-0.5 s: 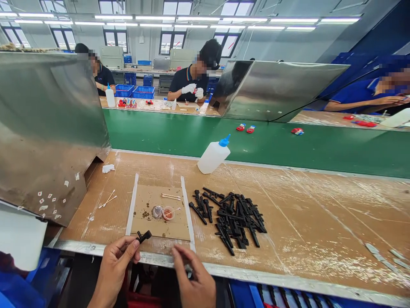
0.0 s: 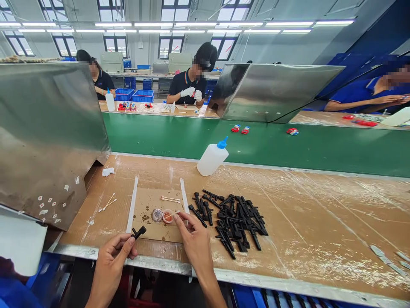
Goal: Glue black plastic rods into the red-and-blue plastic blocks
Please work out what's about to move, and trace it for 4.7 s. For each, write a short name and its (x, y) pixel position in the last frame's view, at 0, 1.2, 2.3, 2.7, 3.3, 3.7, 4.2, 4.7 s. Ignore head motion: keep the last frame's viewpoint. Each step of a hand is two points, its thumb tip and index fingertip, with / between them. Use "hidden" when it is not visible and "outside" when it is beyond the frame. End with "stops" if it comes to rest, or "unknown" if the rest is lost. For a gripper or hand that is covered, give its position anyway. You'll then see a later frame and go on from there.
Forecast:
black plastic rod: (137, 234) (146, 221) (141, 228) (143, 230) (140, 230) (139, 230) (138, 230) (136, 230)
thin glue applicator stick: (173, 215) (159, 226) (157, 230) (155, 229) (153, 232) (148, 233) (148, 230) (169, 226)
left hand: (134, 237)/(136, 242) (142, 225)/(142, 230) (135, 229)/(134, 240) (137, 230)/(135, 243) (134, 233)/(133, 242) (134, 232)/(131, 244) (131, 233)/(130, 243) (130, 233)/(129, 243)
right hand: (175, 214)/(175, 212) (162, 231)/(159, 230) (162, 235)/(159, 235) (161, 234)/(156, 233) (158, 236)/(154, 239) (151, 238)/(148, 241) (153, 235)/(150, 238) (170, 230)/(171, 227)

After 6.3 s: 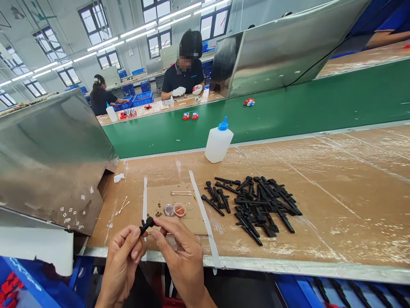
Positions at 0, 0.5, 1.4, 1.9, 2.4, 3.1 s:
black plastic rod: (144, 227) (141, 230) (114, 248) (105, 254) (117, 252) (113, 250)
small white tissue: (119, 178) (119, 178) (119, 178) (118, 184) (137, 183) (166, 180)
left hand: (137, 228)/(143, 240) (135, 229)/(143, 239) (113, 252)/(117, 250) (103, 257)/(107, 255) (116, 256)/(120, 254) (114, 255)/(117, 251)
right hand: (155, 229)/(153, 220) (157, 225)/(148, 225) (123, 211)/(119, 211) (116, 187)/(119, 184) unknown

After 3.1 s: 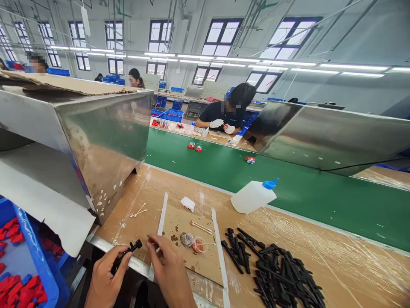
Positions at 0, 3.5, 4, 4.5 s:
black plastic rod: (129, 250) hidden hidden (184, 293)
red-and-blue plastic block: hidden (182, 279) (161, 264) (168, 274)
left hand: (130, 256)/(131, 252) (184, 279)/(180, 264) (165, 249)/(166, 256) (170, 261)/(177, 260)

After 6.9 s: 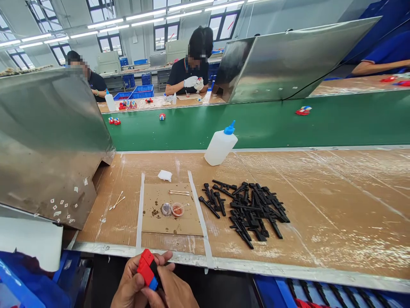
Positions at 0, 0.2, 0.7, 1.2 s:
black plastic rod: (156, 272) (159, 271) (159, 280) (154, 280)
red-and-blue plastic block: (147, 269) (150, 267) (152, 281) (147, 282)
left hand: (140, 277)/(155, 261) (141, 273)/(152, 245) (143, 301)/(157, 257) (139, 307)/(150, 265)
right hand: (149, 291)/(148, 270) (151, 285)/(152, 270) (144, 289)/(151, 276) (137, 304)/(148, 274)

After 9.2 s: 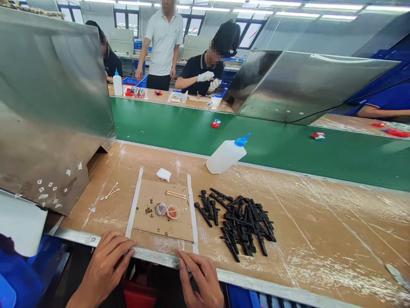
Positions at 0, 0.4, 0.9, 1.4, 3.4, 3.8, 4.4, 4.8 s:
black plastic rod: (203, 215) (203, 215) (203, 215) (203, 215) (203, 211) (197, 240) (134, 252) (128, 251)
left hand: (130, 251)/(137, 244) (131, 254)/(139, 248) (124, 232)/(128, 224) (122, 233)/(124, 219) unknown

